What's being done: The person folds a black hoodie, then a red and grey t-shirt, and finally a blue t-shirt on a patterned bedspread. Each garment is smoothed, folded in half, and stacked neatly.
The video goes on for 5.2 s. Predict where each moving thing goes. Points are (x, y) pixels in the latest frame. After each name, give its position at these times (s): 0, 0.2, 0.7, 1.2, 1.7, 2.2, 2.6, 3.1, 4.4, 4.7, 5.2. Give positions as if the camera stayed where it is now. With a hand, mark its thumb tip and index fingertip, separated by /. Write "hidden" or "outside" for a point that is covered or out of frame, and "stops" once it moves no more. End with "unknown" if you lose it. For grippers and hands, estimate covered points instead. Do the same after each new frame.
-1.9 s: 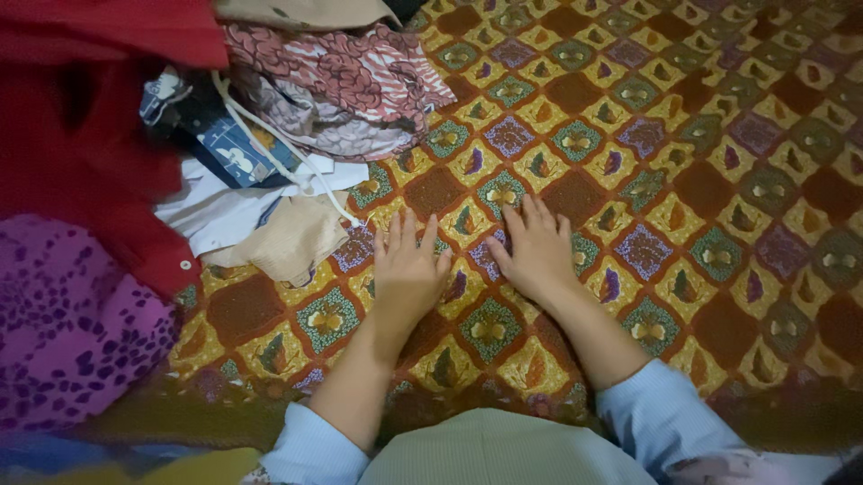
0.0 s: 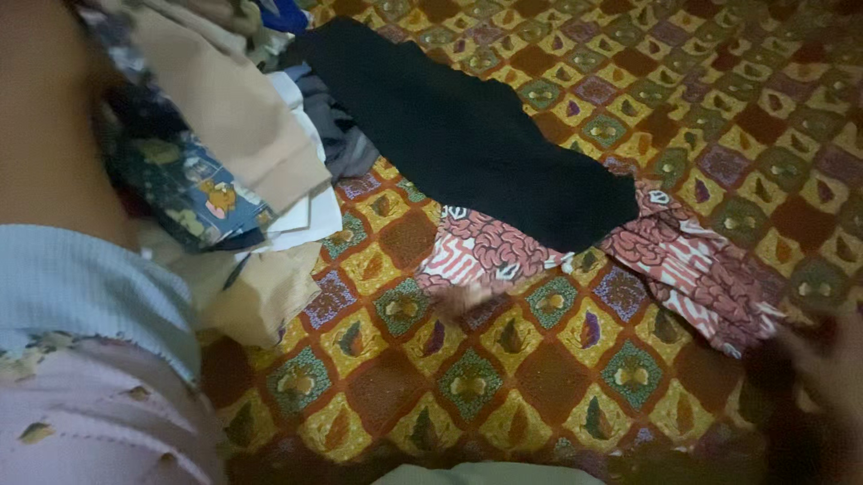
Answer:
black hoodie with pink patterned hood and sleeves: (506, 168) (506, 168) (508, 142) (504, 148) (451, 206) (410, 201) (378, 224) (440, 181) (520, 358) (520, 327) (537, 280)
tan garment with wide cuff: (222, 94) (264, 127) (250, 107) stops
blue cartoon-print garment: (196, 182) (216, 185) (192, 133) (185, 134) (175, 136) stops
left hand: (139, 102)/(101, 46) (221, 94)/(204, 58) (132, 125)/(147, 68) unknown
right hand: (792, 350)/(827, 334) (672, 295)/(706, 258) (559, 267)/(570, 218) (585, 264)/(594, 238) (462, 367)/(450, 334) (452, 426)/(418, 385) (459, 268)/(462, 218) (619, 162)/(620, 129) (588, 230)/(584, 207) (582, 200)/(568, 157) (795, 105)/(806, 90)

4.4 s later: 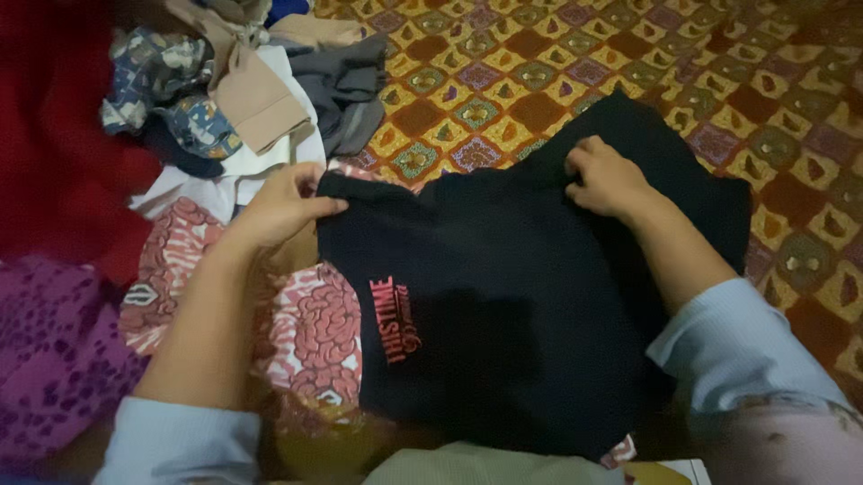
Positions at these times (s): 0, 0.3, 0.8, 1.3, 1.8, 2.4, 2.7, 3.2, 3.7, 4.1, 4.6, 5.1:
black hoodie with pink patterned hood and sleeves: (506, 310) (507, 281) (522, 233) (518, 155) (535, 157) (533, 185) (542, 201) (540, 249) (528, 262) (501, 255) (495, 260) (504, 258)
left hand: (345, 207)/(339, 201) (379, 204)/(376, 202) (330, 101)/(346, 14) (398, 187)/(405, 163) (460, 276)/(471, 248) (421, 323)/(437, 301) (383, 335)/(404, 323) (308, 372)/(318, 326) (112, 319)/(107, 326) (88, 315)/(64, 290) (348, 460)/(360, 382) (401, 451)/(409, 426)
right hand: (573, 189)/(570, 167) (568, 161)/(556, 120) (773, 60)/(784, 46) (660, 188)/(679, 144) (529, 305)/(514, 262) (668, 268)/(663, 227) (803, 255)/(777, 237) (746, 370)/(740, 318) (432, 474)/(401, 395) (448, 449)/(422, 426) (635, 386)/(613, 328) (696, 365)/(677, 316)

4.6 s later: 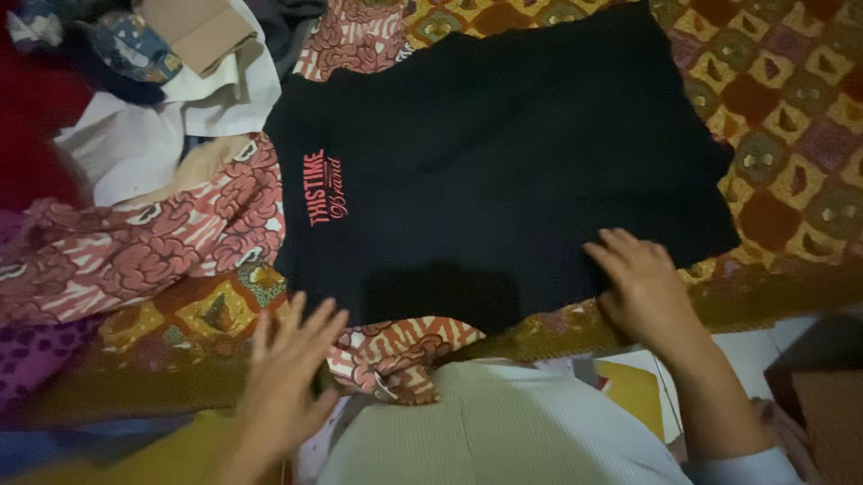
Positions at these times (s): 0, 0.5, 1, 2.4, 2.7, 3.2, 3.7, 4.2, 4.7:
black hoodie with pink patterned hood and sleeves: (465, 182) (474, 179) (473, 197) (478, 166) (478, 176) (500, 170) (516, 177) (473, 176) (480, 182)
left hand: (331, 385)/(336, 310) (382, 371)/(388, 348) (337, 403)/(339, 397) (305, 254)/(292, 249) (315, 278)/(293, 271) (305, 293)/(295, 290) (308, 281)/(297, 277) (285, 264)/(270, 259) (275, 293)/(265, 296)
right hand: (605, 297)/(584, 243) (662, 273)/(644, 228) (710, 289)/(684, 267) (772, 156)/(769, 156) (737, 196)/(748, 205) (401, 193)/(418, 169) (426, 185)/(444, 153) (644, 202)/(685, 204) (740, 202)/(748, 198)

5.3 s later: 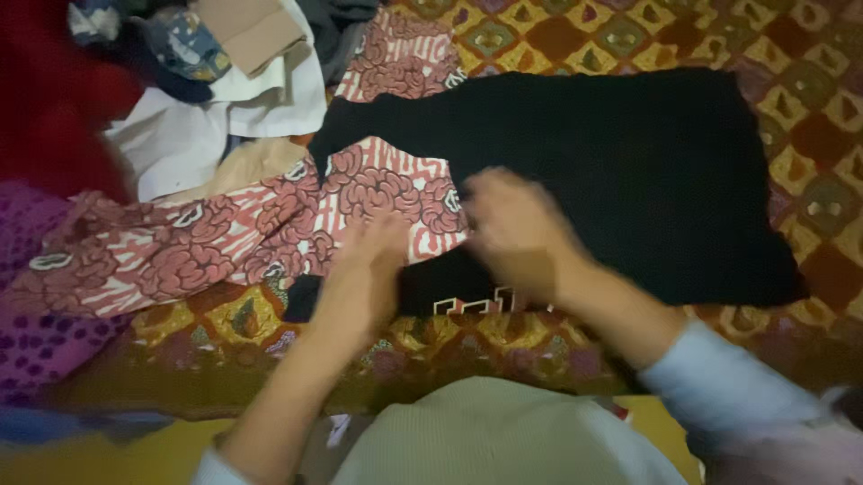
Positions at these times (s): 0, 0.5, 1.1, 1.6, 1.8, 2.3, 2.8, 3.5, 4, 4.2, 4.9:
black hoodie with pink patterned hood and sleeves: (560, 189) (507, 214) (507, 192) (516, 185) (519, 188) (517, 186) (484, 200) (540, 196) (526, 217) (522, 231) (513, 239)
left hand: (386, 258)/(389, 230) (411, 262)/(402, 223) (327, 253)/(332, 235) (338, 170)/(319, 162) (315, 158)/(296, 162) (323, 144)/(298, 146) (317, 154)/(306, 155) (311, 167)/(311, 158) (304, 154)/(308, 153) (338, 168)/(342, 151) (455, 242)/(467, 210)
right hand: (500, 242)/(495, 213) (386, 176)/(400, 154) (407, 271)/(395, 246) (385, 240)/(380, 187) (366, 235)/(371, 176) (371, 191)/(370, 151) (409, 44)/outside (448, 212)/(445, 195) (447, 293)/(434, 258) (559, 230)/(544, 193) (717, 225)/(696, 190)

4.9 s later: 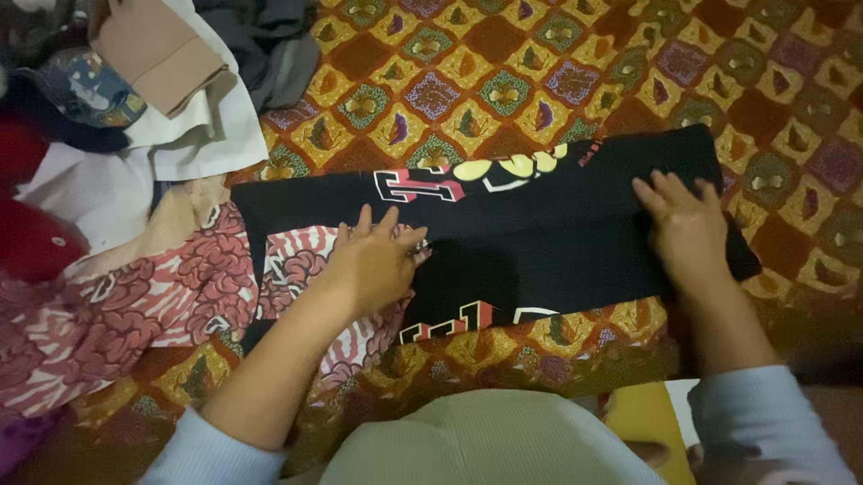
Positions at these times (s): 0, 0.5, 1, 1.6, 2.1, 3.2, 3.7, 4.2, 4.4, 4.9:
black hoodie with pink patterned hood and sleeves: (472, 249) (462, 240) (461, 240) (458, 212) (461, 213) (473, 211) (453, 217) (447, 216) (447, 217) (438, 223)
left hand: (413, 264)/(421, 227) (373, 267)/(368, 262) (249, 190)/(234, 192) (312, 178)/(308, 151) (294, 234)/(274, 185) (300, 252)/(281, 227) outside outside outside outside
right hand: (665, 210)/(641, 178) (670, 209)/(652, 178) (622, 125)/(657, 136) (476, 158)/(480, 131) (626, 115)/(666, 92) (364, 212)/(355, 190) (294, 272)/(279, 232) (267, 283)/(254, 236) stops

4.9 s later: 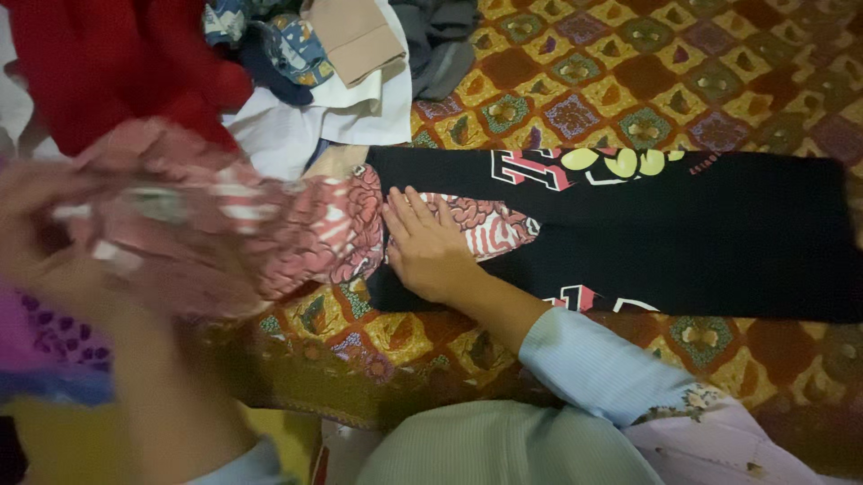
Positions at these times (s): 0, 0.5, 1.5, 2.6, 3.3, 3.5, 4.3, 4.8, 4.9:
black hoodie with pink patterned hood and sleeves: (566, 232) (607, 232) (662, 229) (617, 235) (578, 232) (580, 229) (564, 232) (594, 230) (583, 231)
left hand: (152, 199)/(113, 188) (538, 225)/(564, 185) (445, 213)/(423, 166) (517, 215)/(490, 164) (712, 288)/(715, 231) (712, 289)/(716, 231) (708, 340)/(741, 306) (426, 158)/(429, 145) (390, 154)/(387, 140)
right hand: (391, 250)/(387, 206) (400, 267)/(402, 235) (569, 201)/(569, 183) (680, 210)/(727, 181) (761, 222)/(806, 190) (753, 220)/(767, 184) (702, 218)/(722, 178) (549, 323)/(551, 278) (480, 319)/(464, 266)

